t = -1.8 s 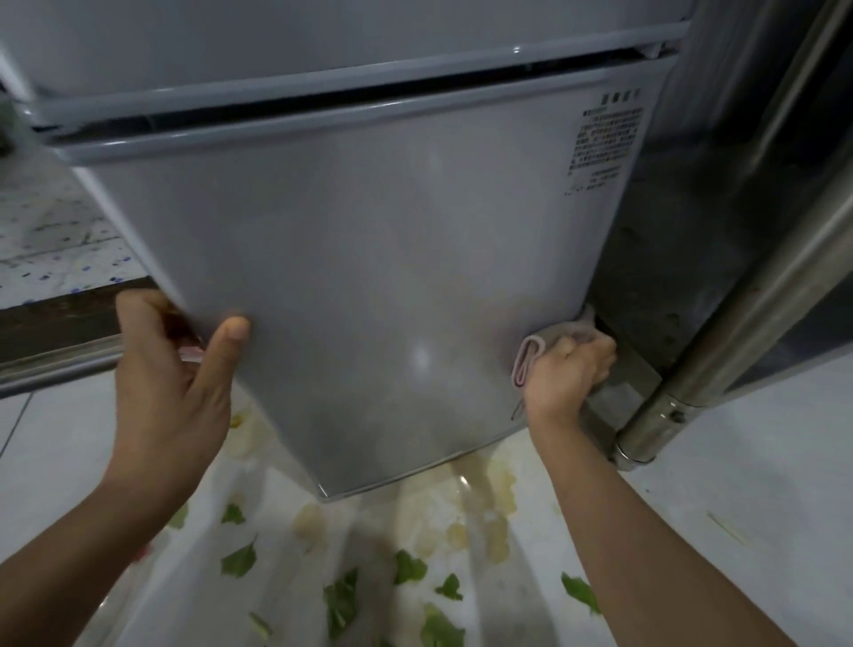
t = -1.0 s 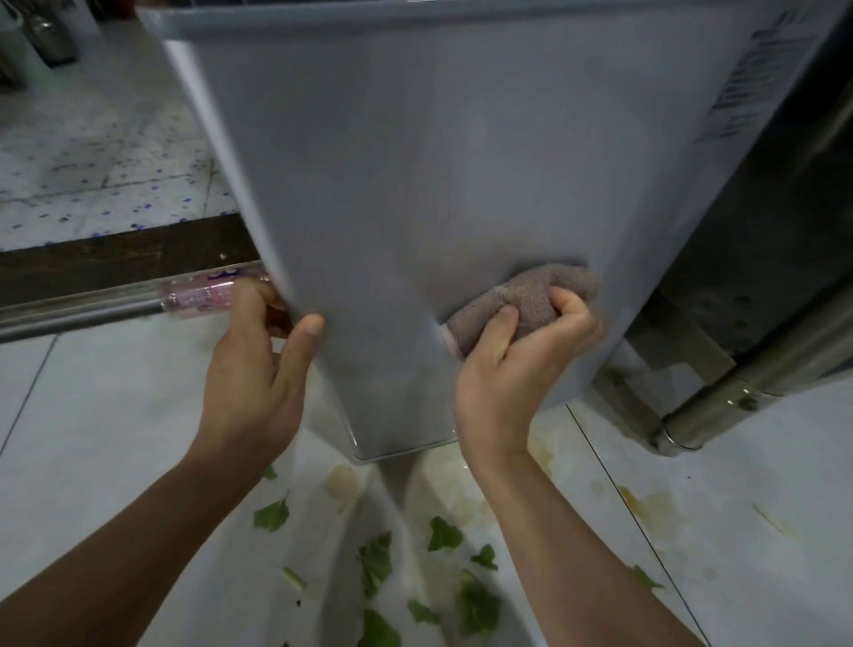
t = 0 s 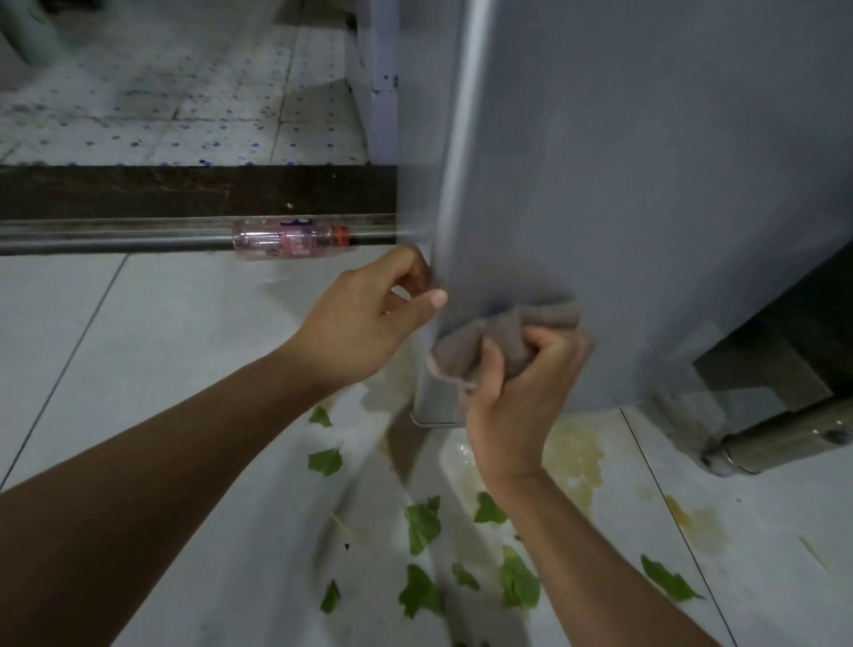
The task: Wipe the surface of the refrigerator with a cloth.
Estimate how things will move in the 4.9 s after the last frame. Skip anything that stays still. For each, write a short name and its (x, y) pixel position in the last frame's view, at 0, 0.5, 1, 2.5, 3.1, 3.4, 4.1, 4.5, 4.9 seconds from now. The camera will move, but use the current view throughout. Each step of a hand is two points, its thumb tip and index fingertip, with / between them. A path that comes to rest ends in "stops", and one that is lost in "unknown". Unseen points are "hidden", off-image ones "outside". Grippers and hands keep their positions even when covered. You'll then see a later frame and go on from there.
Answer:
grey-brown cloth: (500, 340) (453, 350) (446, 355) (547, 382) (653, 390) (595, 404) (610, 412) (530, 423) (493, 417)
left hand: (440, 287)/(426, 296) (382, 294)/(402, 302) (368, 306)/(381, 306) (449, 355)/(425, 321) (445, 362)/(420, 323) (447, 360)/(419, 326) (451, 362)/(421, 328) (445, 361)/(421, 330) (440, 363)/(422, 339)
right hand: (495, 331)/(518, 338) (446, 339)/(477, 353) (418, 364)/(445, 368) (537, 388)/(556, 385) (671, 385)/(684, 375) (602, 402)/(612, 394) (635, 412)/(647, 397) (567, 422)/(577, 410) (501, 414)/(535, 405)

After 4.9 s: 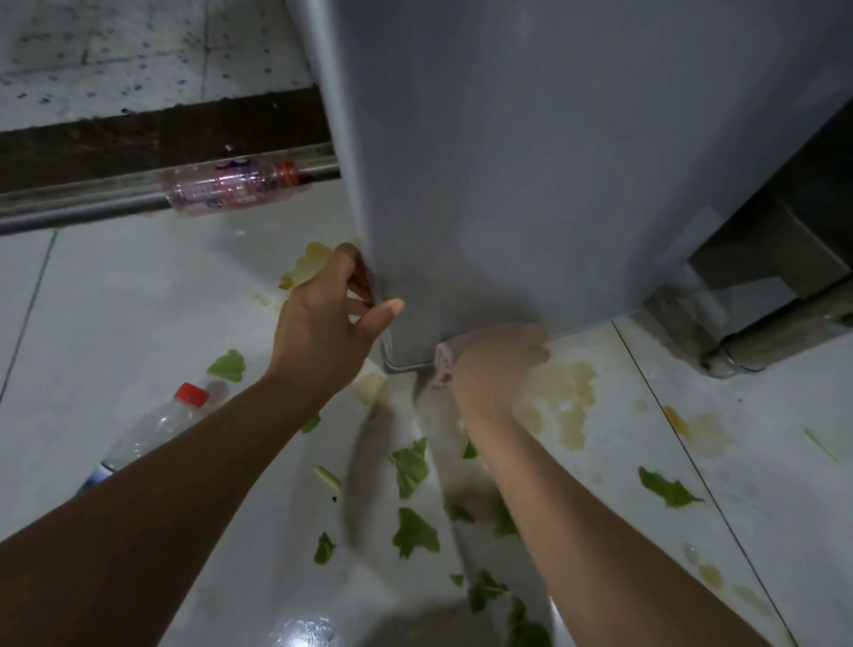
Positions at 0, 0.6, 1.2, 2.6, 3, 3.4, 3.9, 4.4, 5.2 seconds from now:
grey-brown cloth: (473, 350) (618, 323) (471, 361) (392, 326) (431, 349) (619, 313) (605, 331) (447, 379) (314, 396)
left hand: (397, 297)/(372, 272) (397, 299)/(369, 277) (393, 302)/(377, 272) (288, 326)/(301, 305) (381, 333)/(368, 284) (397, 310)/(367, 299) (396, 311)/(370, 292) (377, 338)/(380, 300) (29, 378)/(68, 292)
right hand: (481, 345)/(518, 330) (632, 312)/(664, 302) (506, 354)/(520, 337) (384, 350)/(406, 336) (442, 369)/(439, 361) (625, 327)/(649, 305) (623, 317)/(652, 308) (477, 371)/(469, 369) (345, 344)/(334, 307)

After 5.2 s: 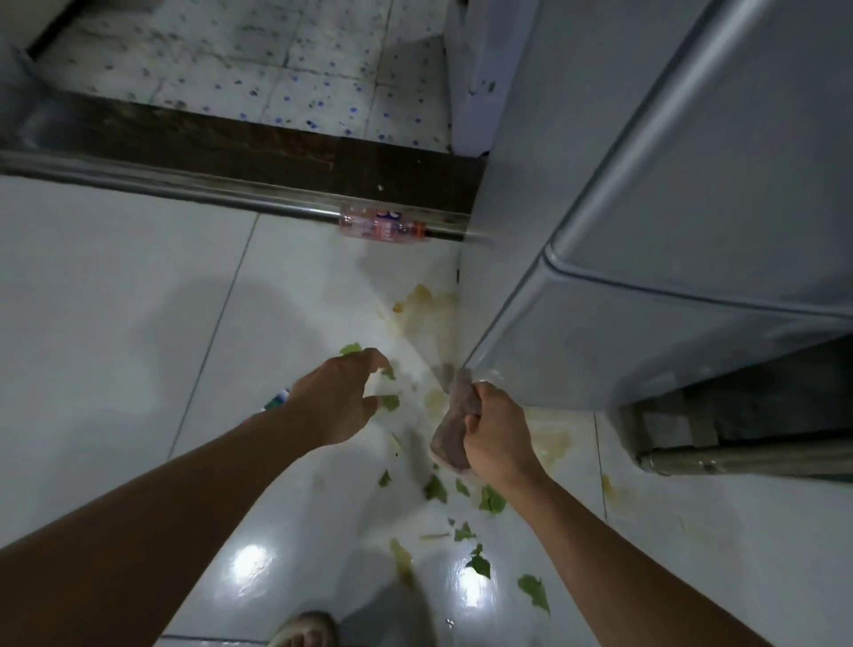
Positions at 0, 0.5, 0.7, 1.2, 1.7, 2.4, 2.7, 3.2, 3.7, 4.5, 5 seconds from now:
grey-brown cloth: (456, 424) (386, 173) outside outside outside outside outside outside outside outside outside
left hand: (384, 394)/(386, 358) (98, 76)/(156, 5) unknown
right hand: (476, 412)/(470, 389) (453, 116)/(412, 93) outside outside outside outside outside outside outside outside outside

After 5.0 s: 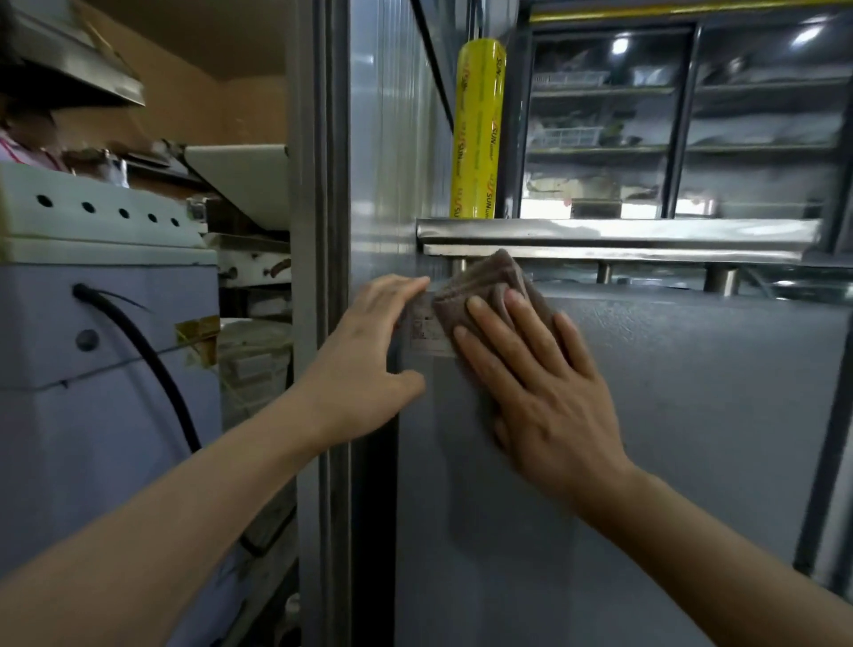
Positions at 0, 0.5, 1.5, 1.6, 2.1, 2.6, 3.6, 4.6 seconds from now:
grey-brown cloth: (486, 296) (586, 336) (845, 351) (834, 407) (833, 362) (790, 468) (554, 538) (443, 506)
left hand: (421, 372)/(431, 273) (480, 350)/(495, 284) (601, 341)/(579, 291) (604, 340)/(579, 292) (596, 342)/(581, 290) (531, 446)/(550, 361) (431, 501)/(428, 409) (385, 528)/(369, 434)
right hand: (490, 397)/(465, 319) (574, 423)/(579, 338) (817, 380)/outside (805, 434)/outside (810, 382)/outside (745, 496)/(789, 426) (571, 608)/(530, 546) (452, 562)/(414, 510)

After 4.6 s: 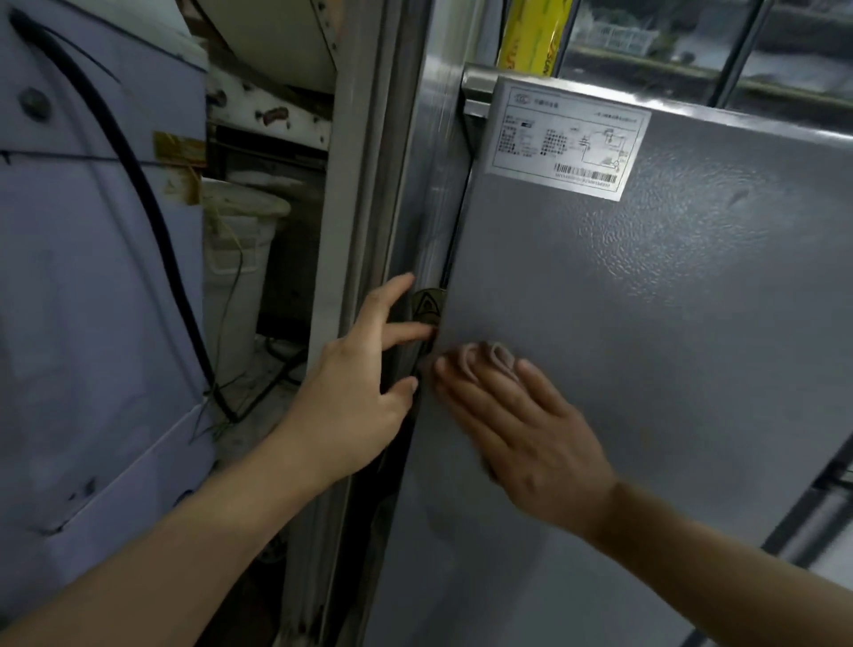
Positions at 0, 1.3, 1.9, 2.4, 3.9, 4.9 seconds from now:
grey-brown cloth: (480, 365) (524, 370) (664, 415) outside (713, 519) (524, 452)
left hand: (416, 377)/(415, 269) (451, 423)/(431, 348) (484, 416)/(422, 348) (493, 418)/(417, 358) (426, 472)/(401, 455) (397, 511)/(408, 491)
right hand: (481, 422)/(448, 365) (515, 434)/(498, 375) (634, 473)/(654, 411) (838, 419)/outside (695, 532)/(707, 501) (517, 500)/(499, 459)

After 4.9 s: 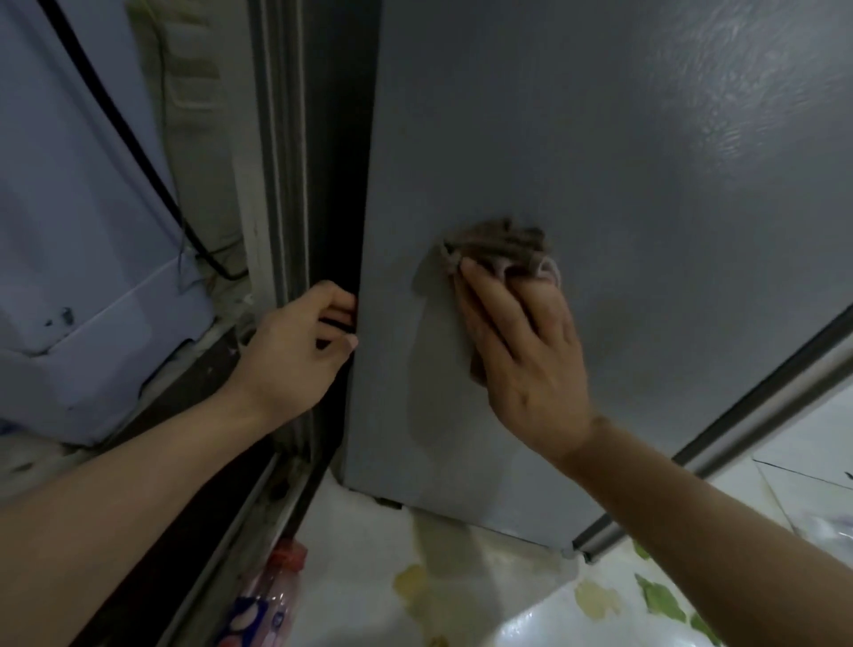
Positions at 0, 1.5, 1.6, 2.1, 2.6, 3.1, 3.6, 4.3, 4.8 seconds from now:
grey-brown cloth: (500, 264) (363, 396) (422, 329) (480, 412) (530, 454) (623, 476) (603, 484) (540, 510) (465, 484)
left hand: (357, 332)/(368, 312) (292, 369)/(310, 330) (319, 369)/(331, 329) (384, 353)/(356, 347) (379, 354)/(353, 358) (378, 359)/(352, 346) (382, 387)/(357, 355) (383, 388)/(353, 358) (370, 388)/(349, 383)
right hand: (488, 320)/(468, 270) (399, 425)/(372, 406) (448, 378)/(407, 349) (512, 446)/(475, 425) (585, 493)/(541, 478) (627, 513)/(606, 492) (609, 522)/(591, 502) (552, 544)/(541, 535) (500, 528)/(467, 511)

